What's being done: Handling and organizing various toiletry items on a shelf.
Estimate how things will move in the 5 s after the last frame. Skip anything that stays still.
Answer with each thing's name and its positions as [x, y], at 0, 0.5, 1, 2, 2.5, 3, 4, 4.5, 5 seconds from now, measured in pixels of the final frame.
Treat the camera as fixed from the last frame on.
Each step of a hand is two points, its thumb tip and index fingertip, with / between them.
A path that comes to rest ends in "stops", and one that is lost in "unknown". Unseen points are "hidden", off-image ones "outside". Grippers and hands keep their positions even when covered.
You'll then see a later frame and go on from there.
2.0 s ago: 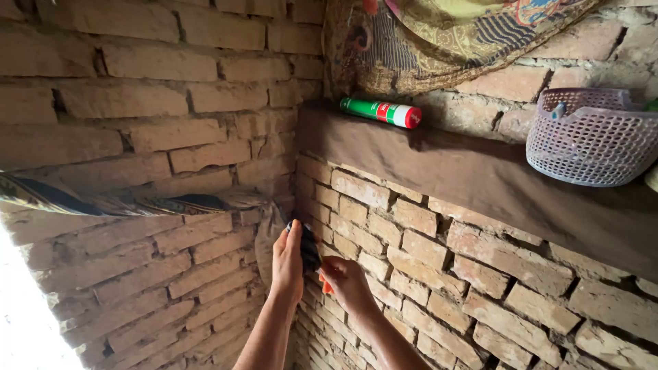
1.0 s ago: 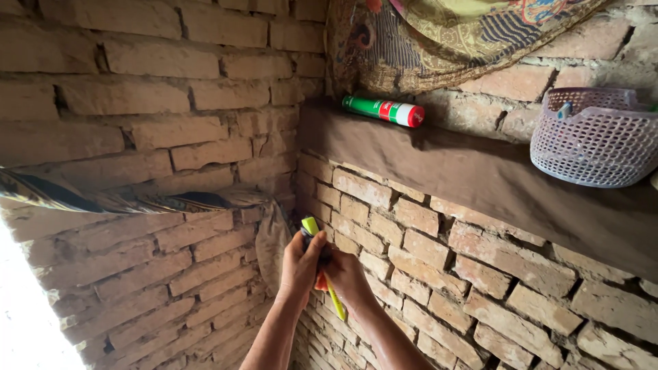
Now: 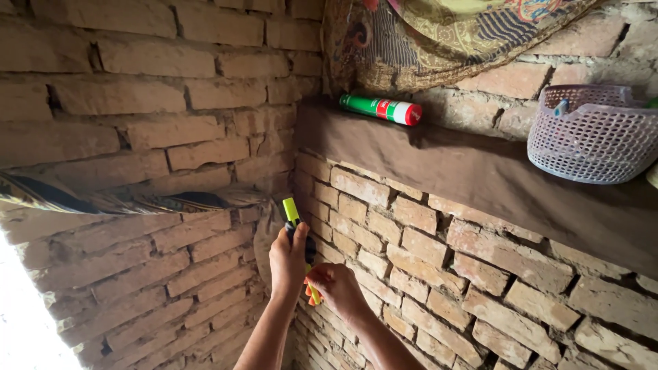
lime green toothbrush: [302, 252] [307, 252] [339, 243] [363, 250] [364, 250] [388, 247] [577, 239] outside outside
small dark cloth: [304, 245] [312, 254] [340, 260] [360, 272] [361, 274] [384, 276] [544, 295] outside outside
left hand: [303, 224]/[303, 237] [313, 239]/[307, 251] [345, 250]/[333, 256] [368, 263]/[353, 270] [370, 264]/[355, 272] [393, 267]/[377, 273] [556, 287]/[532, 292] outside outside
right hand: [307, 274]/[304, 281] [312, 274]/[315, 280] [342, 237]/[341, 237] [366, 233]/[368, 233] [367, 238]/[367, 234] [386, 243]/[388, 238] [589, 228]/[590, 216] outside outside

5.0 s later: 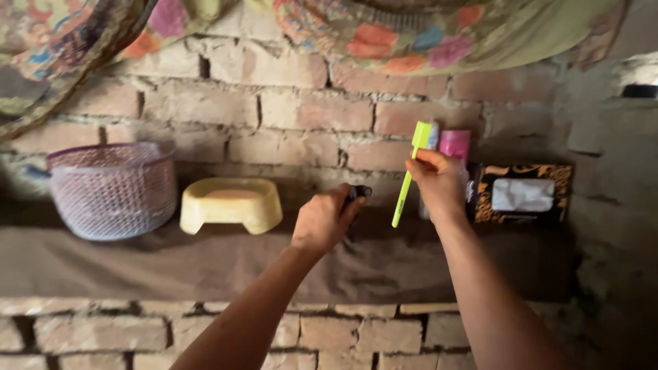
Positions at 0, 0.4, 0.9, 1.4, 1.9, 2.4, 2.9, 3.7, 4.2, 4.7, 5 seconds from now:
small dark cloth: [356, 195] [369, 196] [367, 198] [368, 198] [368, 199] [368, 199] [366, 199] [342, 207] [379, 217] [389, 214] [393, 215]
left hand: [362, 199]/[347, 197] [372, 200]/[359, 199] [369, 203]/[357, 197] [370, 202]/[356, 202] [369, 203]/[355, 204] [369, 202]/[355, 203] [367, 203]/[353, 204] [358, 202]/[347, 203] [402, 179]/[392, 179] [406, 179]/[399, 175] [410, 179]/[402, 177]
right hand: [408, 163]/[411, 153] [417, 165]/[424, 156] [413, 163]/[416, 158] [411, 160]/[412, 158] [411, 160]/[415, 161] [413, 162]/[417, 164] [415, 165]/[416, 153] [438, 194]/[430, 166] [434, 196]/[430, 161] [430, 182]/[429, 157] [428, 183]/[429, 158]

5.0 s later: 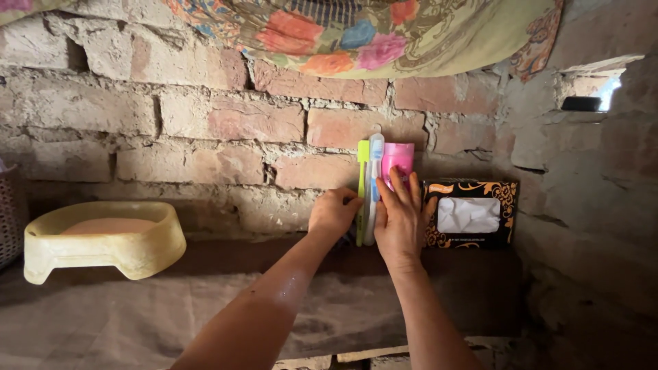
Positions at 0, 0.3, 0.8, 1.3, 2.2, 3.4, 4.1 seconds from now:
small dark cloth: [344, 239] [339, 243] hidden hidden hidden hidden outside
left hand: [361, 200]/[354, 198] [358, 200]/[351, 200] [284, 227]/[282, 215] [276, 232]/[274, 226] [264, 232]/[267, 224] [223, 233]/[242, 212] outside
right hand: [379, 205]/[379, 178] [385, 208]/[380, 182] [383, 211]/[374, 194] [317, 227]/[326, 204] [286, 249]/[297, 235] [276, 228]/[283, 205] [118, 197]/[112, 174]

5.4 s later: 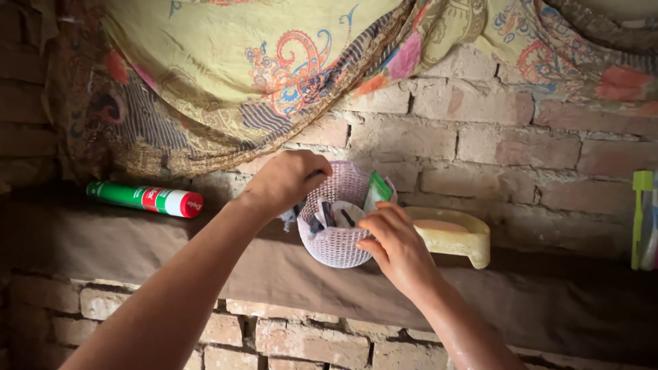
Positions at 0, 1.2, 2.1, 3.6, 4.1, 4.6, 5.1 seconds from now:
small dark cloth: [292, 213] [304, 235] hidden [217, 225] [131, 359] outside outside
blue and red toothpaste tube: [327, 214] hidden [344, 212] [257, 196] [172, 339] outside outside
lilac plastic mesh basket: [344, 216] [341, 221] [337, 222] [329, 207] stops
left hand: [326, 179]/[328, 171] [322, 240]/[331, 237] [338, 211]/[340, 207] [237, 170]/[236, 170] [99, 324]/[102, 317] outside outside
right hand: [358, 244]/[363, 227] [359, 252]/[365, 234] [367, 229]/[374, 207] [264, 249]/[278, 195] outside outside outside

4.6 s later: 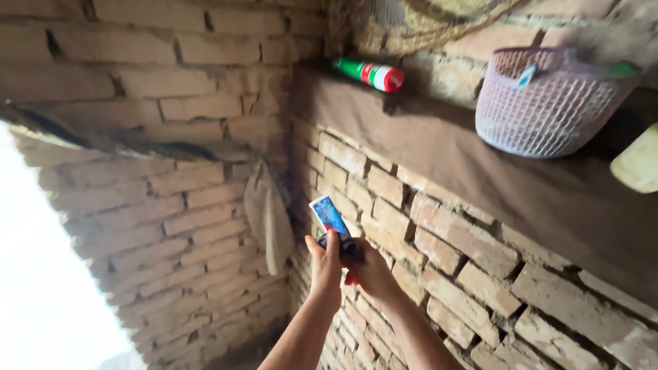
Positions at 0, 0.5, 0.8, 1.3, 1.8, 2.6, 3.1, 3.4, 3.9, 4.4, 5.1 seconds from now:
small dark cloth: [344, 248] [335, 278] [329, 271] [281, 254] [252, 250] [233, 248] [249, 253] [255, 251] [264, 252] [250, 250] [228, 249]
blue and red toothpaste tube: [333, 223] [317, 256] [302, 257] [266, 241] [239, 249] [239, 261] [242, 255] [241, 244] [248, 237] [237, 246] [239, 261]
left hand: [331, 233]/[316, 232] [327, 264]/[321, 276] [318, 259]/[325, 268] [276, 243]/[279, 247] [244, 238]/[247, 245] [223, 235]/[223, 238] [240, 240]/[244, 247] [256, 241]/[258, 250] [265, 242]/[267, 249] [245, 240]/[248, 249] [221, 239]/[223, 243]
right hand: [342, 257]/[341, 250] [334, 282]/[327, 263] [329, 276]/[320, 274] [284, 263]/[286, 246] [257, 263]/[257, 260] [251, 268]/[252, 263] [257, 268]/[256, 265] [261, 259]/[260, 260] [262, 255]/[270, 247] [255, 264]/[258, 261] [250, 271]/[254, 268]

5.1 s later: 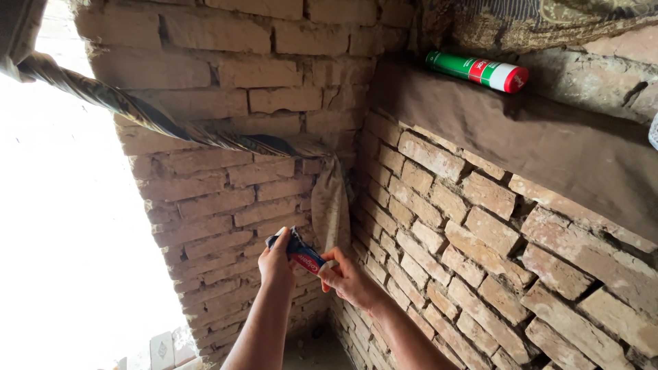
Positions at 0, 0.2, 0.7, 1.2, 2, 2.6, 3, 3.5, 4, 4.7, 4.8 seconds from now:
small dark cloth: [290, 242] [281, 241] [293, 239] [293, 246] [290, 238] [266, 239] [270, 242] [290, 241] [328, 251] [317, 251] [312, 251]
blue and red toothpaste tube: [304, 256] [302, 257] [316, 258] [319, 260] [317, 257] [328, 250] [326, 248] [322, 241] [324, 236] [318, 257] [318, 259]
left hand: [284, 231]/[285, 235] [279, 229]/[281, 238] [291, 230]/[292, 227] [296, 240]/[293, 229] [292, 223]/[287, 238] [263, 225]/[268, 236] [255, 231]/[270, 230] [273, 227]/[292, 231] [336, 245]/[343, 257] [311, 238]/[318, 245] [308, 236]/[314, 245]
right hand: [322, 269]/[321, 265] [324, 272]/[322, 268] [324, 269]/[325, 267] [331, 269]/[329, 268] [335, 266]/[329, 263] [349, 261]/[342, 259] [344, 259]/[343, 266] [343, 250]/[338, 269] [355, 241]/[344, 270] [339, 254]/[339, 275] [337, 255]/[342, 282]

